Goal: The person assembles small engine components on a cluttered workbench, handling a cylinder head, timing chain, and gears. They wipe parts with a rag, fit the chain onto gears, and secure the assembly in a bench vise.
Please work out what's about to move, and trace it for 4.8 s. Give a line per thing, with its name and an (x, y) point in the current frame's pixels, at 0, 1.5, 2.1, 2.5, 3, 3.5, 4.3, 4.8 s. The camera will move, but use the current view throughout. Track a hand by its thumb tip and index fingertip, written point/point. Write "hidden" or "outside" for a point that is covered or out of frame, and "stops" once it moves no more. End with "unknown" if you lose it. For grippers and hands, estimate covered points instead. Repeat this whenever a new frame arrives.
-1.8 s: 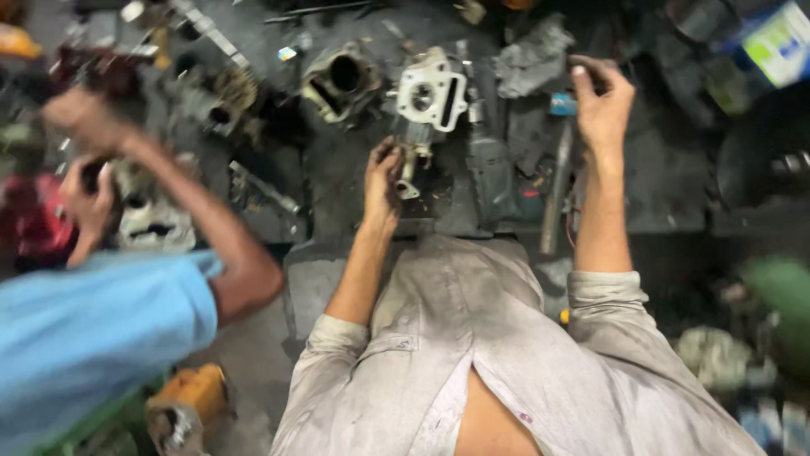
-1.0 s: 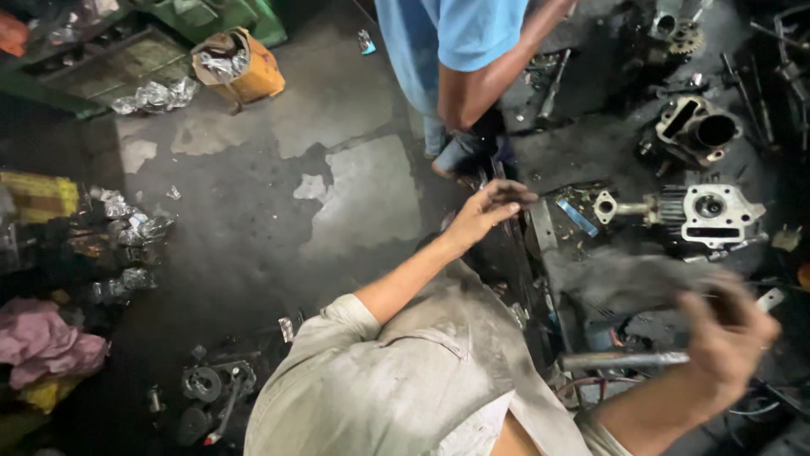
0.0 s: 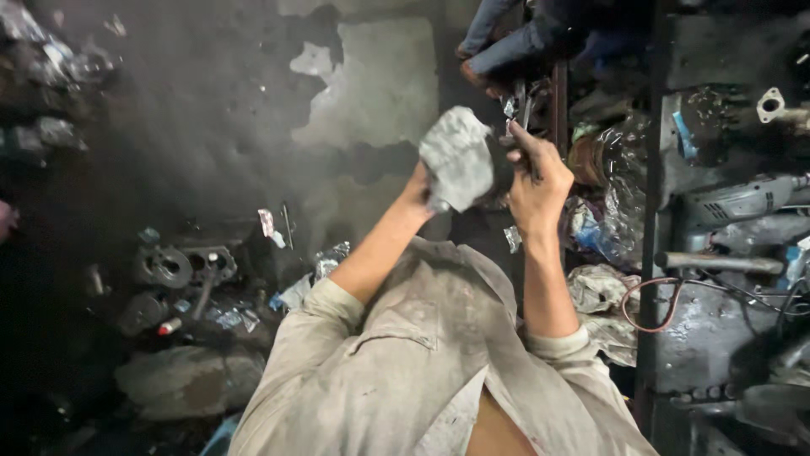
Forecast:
grey cloth rag: (457, 158) outside outside outside outside outside outside outside
thin metal engine valve: (524, 117) outside outside outside outside outside outside outside
left hand: (447, 145)/(465, 136) outside outside outside outside outside outside outside
right hand: (518, 155)/(516, 127) outside outside outside outside outside outside outside

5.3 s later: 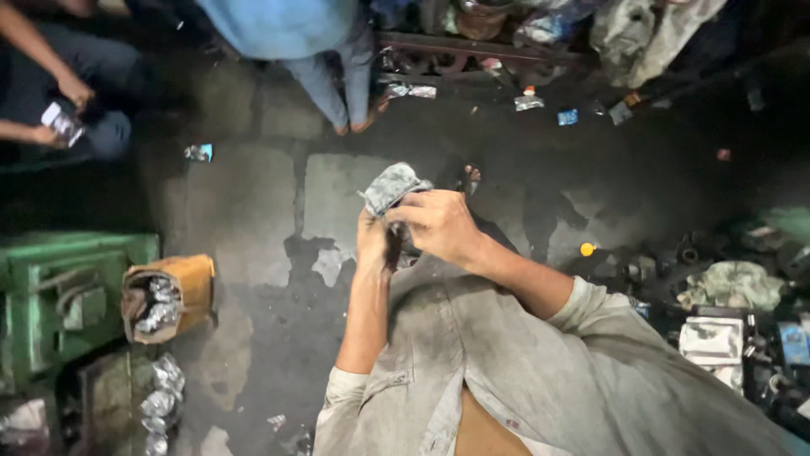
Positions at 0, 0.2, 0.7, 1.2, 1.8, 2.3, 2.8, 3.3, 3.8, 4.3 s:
grey cloth rag: (392, 193) (450, 145) (457, 18) hidden hidden hidden hidden hidden hidden hidden
thin metal engine valve: (448, 156) (490, 129) (582, 72) hidden hidden hidden hidden hidden hidden hidden
left hand: (395, 209)/(396, 192) (450, 157)/(451, 137) (451, 8)/outside (540, 56)/(531, 55) outside outside outside outside outside outside
right hand: (411, 219)/(390, 215) (468, 166)/(453, 160) (606, 66)/(597, 78) (619, 37)/(613, 37) outside outside outside outside outside outside

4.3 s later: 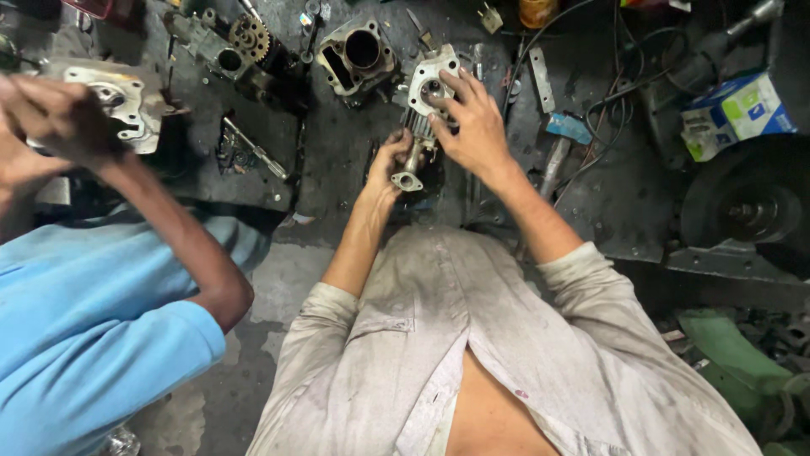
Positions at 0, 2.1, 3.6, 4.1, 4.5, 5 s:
silver cylinder head with intake pipe: (433, 94) (427, 98) (485, 25) stops
timing chain loop: hidden hidden (433, 128) (430, 145) (435, 100) (457, 119)
left hand: (411, 128)/(412, 127) (409, 138)/(392, 117) (432, 145)/(435, 129) (373, 97)/(379, 94) (363, 90)/(360, 86) (367, 117)/(359, 106)
right hand: (433, 120)/(431, 102) outside (434, 141)/(437, 128) (470, 131)/(482, 126) (529, 116)/(521, 111) (548, 113)/(552, 113)

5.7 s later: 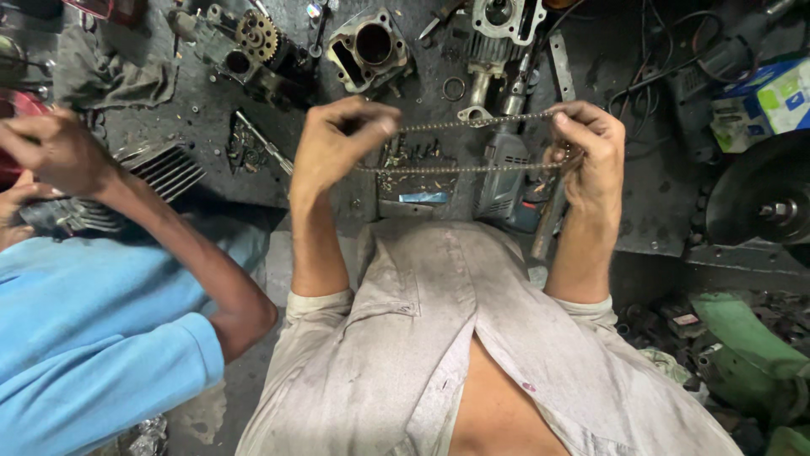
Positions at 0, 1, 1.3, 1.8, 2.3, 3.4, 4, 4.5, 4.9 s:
timing chain loop: (466, 146) (437, 191) (426, 174) (469, 197) (508, 220) (463, 253) (419, 253) (416, 221) (423, 207)
grey engine housing with sprocket: (233, 51) (233, 51) (233, 51) (246, 42) (276, 109) (405, 177) (396, 171) stops
left hand: (392, 125)/(391, 114) (439, 179)/(433, 166) (358, 127)/(341, 79) (232, 84)/(233, 23) (277, 136)/(257, 89) (425, 217)/(415, 188) (407, 241)/(403, 232) (394, 197)/(401, 199) (408, 204)/(408, 197)
right hand: (563, 116)/(553, 114) (435, 200)/(425, 169) (448, 183)/(443, 174) (487, 199)/(485, 190) (519, 224)/(523, 217) (477, 260)/(474, 254) (433, 238)/(435, 224) (428, 211)/(441, 209) (436, 208)/(438, 201)

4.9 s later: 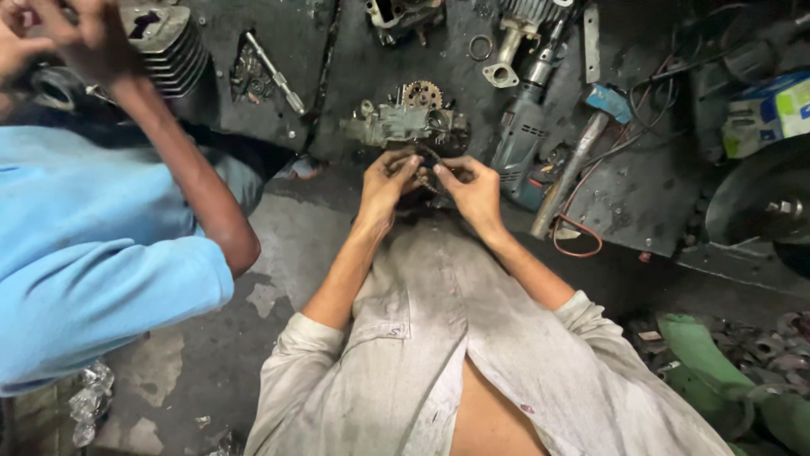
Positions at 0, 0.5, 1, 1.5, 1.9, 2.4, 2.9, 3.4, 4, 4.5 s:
timing chain loop: (427, 165) (421, 183) (422, 173) (424, 171) (424, 164) (417, 166) (412, 159) (407, 152) (426, 166) (433, 170)
left hand: (412, 158)/(412, 153) (406, 154)/(402, 148) (416, 161)/(413, 149) (417, 159)/(409, 154) (419, 151)/(409, 146) (430, 167)/(413, 161) (425, 158)/(408, 137) (426, 151)/(410, 141) (418, 173)/(405, 164) (433, 175)/(429, 167)
right hand: (440, 168)/(443, 162) (437, 160)/(440, 160) (430, 168)/(431, 158) (432, 165)/(444, 161) (442, 103)/(431, 91) (421, 108)/(414, 101) (426, 150)/(409, 100) (429, 145)/(452, 106) (435, 186)/(441, 178) (437, 197)/(440, 195)

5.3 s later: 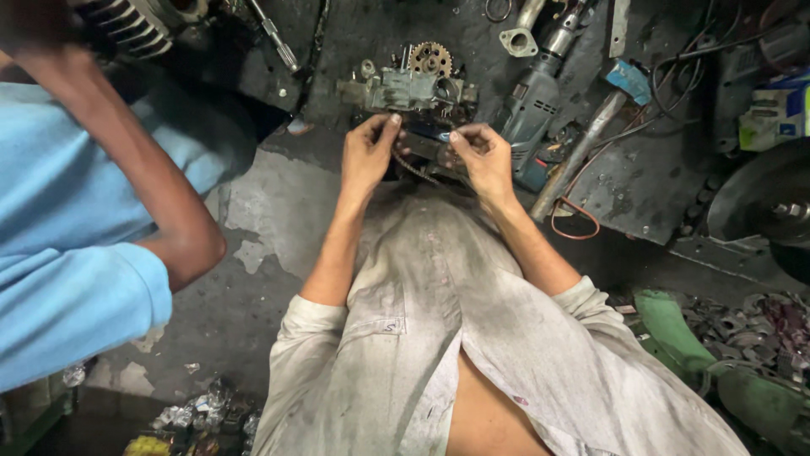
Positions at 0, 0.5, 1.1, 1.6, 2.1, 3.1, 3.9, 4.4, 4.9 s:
timing chain loop: (421, 162) (420, 161) (429, 139) (421, 137) (428, 129) (434, 143) (440, 104) (436, 112) (431, 48)
left hand: (398, 118)/(405, 123) (412, 125)/(417, 121) (426, 137)/(424, 120) (426, 134)/(407, 142) (438, 128)/(421, 133) (417, 124)/(399, 137) (408, 59)/(399, 35) (410, 41)/(400, 15) (411, 38)/(407, 28)
right hand: (454, 136)/(454, 134) (433, 128)/(433, 136) (439, 132)/(431, 133) (481, 106)/(487, 108) (446, 75)/(441, 66) (452, 73)/(452, 68) (450, 15)/outside (443, 32)/(444, 21) (449, 32)/(450, 24)

